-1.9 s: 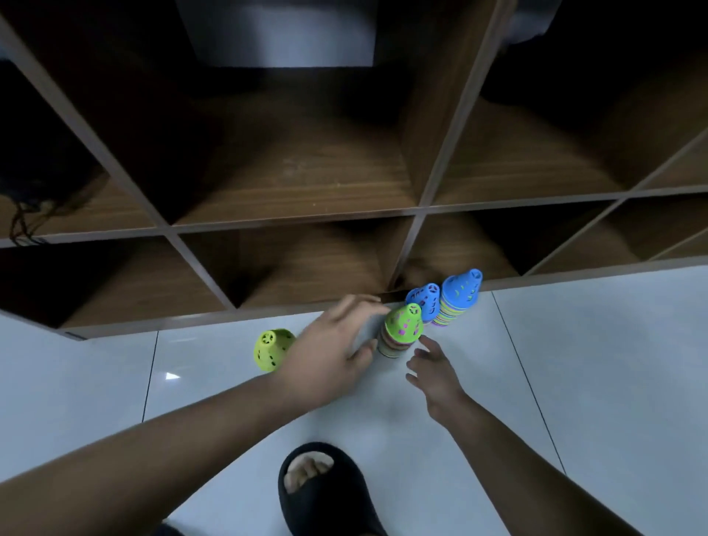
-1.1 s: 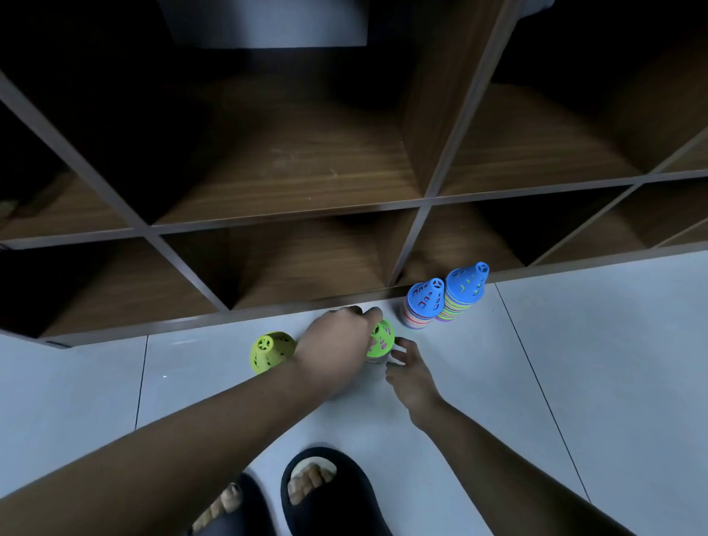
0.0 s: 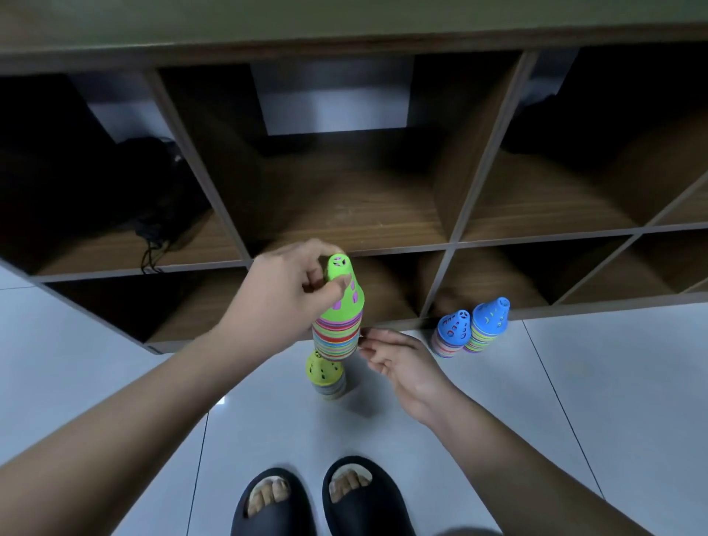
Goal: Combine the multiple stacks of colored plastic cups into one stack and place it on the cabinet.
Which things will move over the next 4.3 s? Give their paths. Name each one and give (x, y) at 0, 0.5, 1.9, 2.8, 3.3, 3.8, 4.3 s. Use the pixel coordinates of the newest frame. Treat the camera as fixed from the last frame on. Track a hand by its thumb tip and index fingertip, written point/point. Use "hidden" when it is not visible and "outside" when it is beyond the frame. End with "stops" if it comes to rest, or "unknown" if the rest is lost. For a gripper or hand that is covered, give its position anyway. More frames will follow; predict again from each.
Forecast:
green-topped cup stack: (338, 309) (323, 350) (322, 361) stops
blue-topped cup stack with pink rims: (451, 333) (451, 333) (444, 335) (418, 312) (322, 296) (310, 334) (307, 326)
left hand: (343, 277)/(342, 260) (322, 336)/(320, 319) (430, 334)/(435, 317) (415, 301)/(413, 280) (323, 265)/(313, 234) (321, 282)/(313, 259) (487, 308)/(487, 296)
right hand: (375, 363)/(361, 341) (361, 384)/(347, 367) (451, 364)/(458, 352) (433, 350)/(426, 334) (357, 357)/(344, 337) (364, 358)/(356, 348) (471, 372)/(466, 368)

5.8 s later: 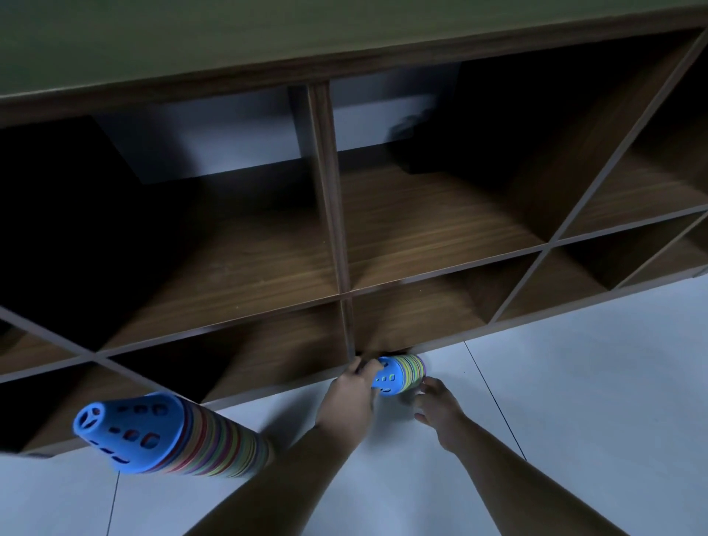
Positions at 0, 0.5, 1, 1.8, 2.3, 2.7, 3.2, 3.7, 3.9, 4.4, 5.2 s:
green-topped cup stack: (225, 449) (225, 449) (225, 449) (225, 449) (209, 457) (178, 455) (197, 431) (174, 435) (161, 434) (187, 322) (208, 72)
blue-topped cup stack with pink rims: (149, 433) (149, 433) (149, 433) (149, 433) (122, 467) (59, 478) (106, 439) (70, 437) (40, 438) outside outside
blue-topped cup stack with yellow-green rims: (397, 374) (382, 359) (221, 319) (26, 441) outside outside outside outside outside outside outside
yellow-topped cup stack: (257, 454) (257, 454) (257, 454) (257, 454) (256, 455) (248, 443) (263, 427) (251, 437) (245, 435) (296, 321) (374, 83)
left hand: (371, 387)/(382, 362) (364, 366)/(366, 342) (147, 318)/(124, 246) outside outside outside outside outside outside unknown
right hand: (420, 402)/(417, 392) (416, 388)/(411, 371) (314, 359)/(304, 332) (139, 470)/(123, 466) (166, 468)/(169, 456) (259, 491)/(262, 483) (225, 491)/(244, 441) (204, 508)/(225, 466) (192, 514)/(215, 471) (210, 433)/(235, 359) (308, 23)/outside

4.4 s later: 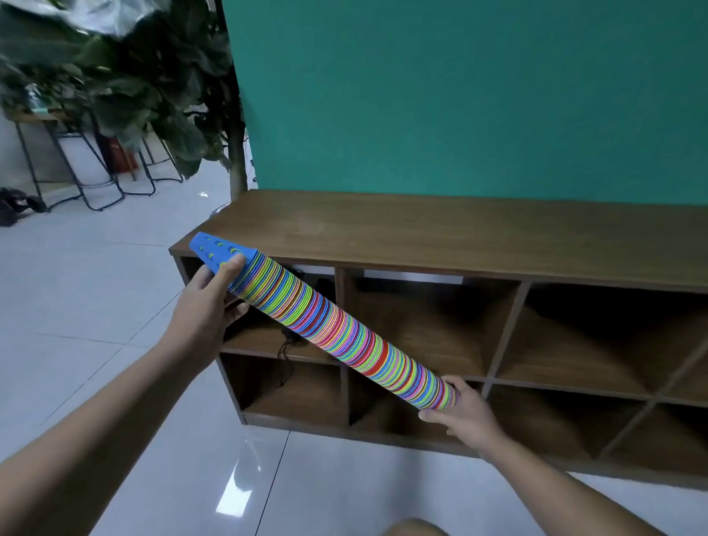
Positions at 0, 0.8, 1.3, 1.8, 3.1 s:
green-topped cup stack: (383, 362) (451, 246) (445, 241) (442, 234) (445, 193)
blue-topped cup stack with pink rims: (326, 326) (375, 223) (378, 228) (379, 220) (393, 185)
blue-topped cup stack with yellow-green rims: (252, 277) (299, 195) (320, 210) (331, 202) (360, 176)
yellow-topped cup stack: (431, 391) (531, 259) (522, 251) (526, 243) (520, 198)
left hand: (242, 258)/(247, 259) (281, 180)/(290, 204) (300, 201)/(310, 239) (351, 224)/(332, 196) (372, 184)/(353, 163)
right hand: (420, 420)/(435, 388) (546, 276)/(561, 233) (532, 254)/(552, 210) (518, 238)/(513, 205) (511, 188)/(523, 166)

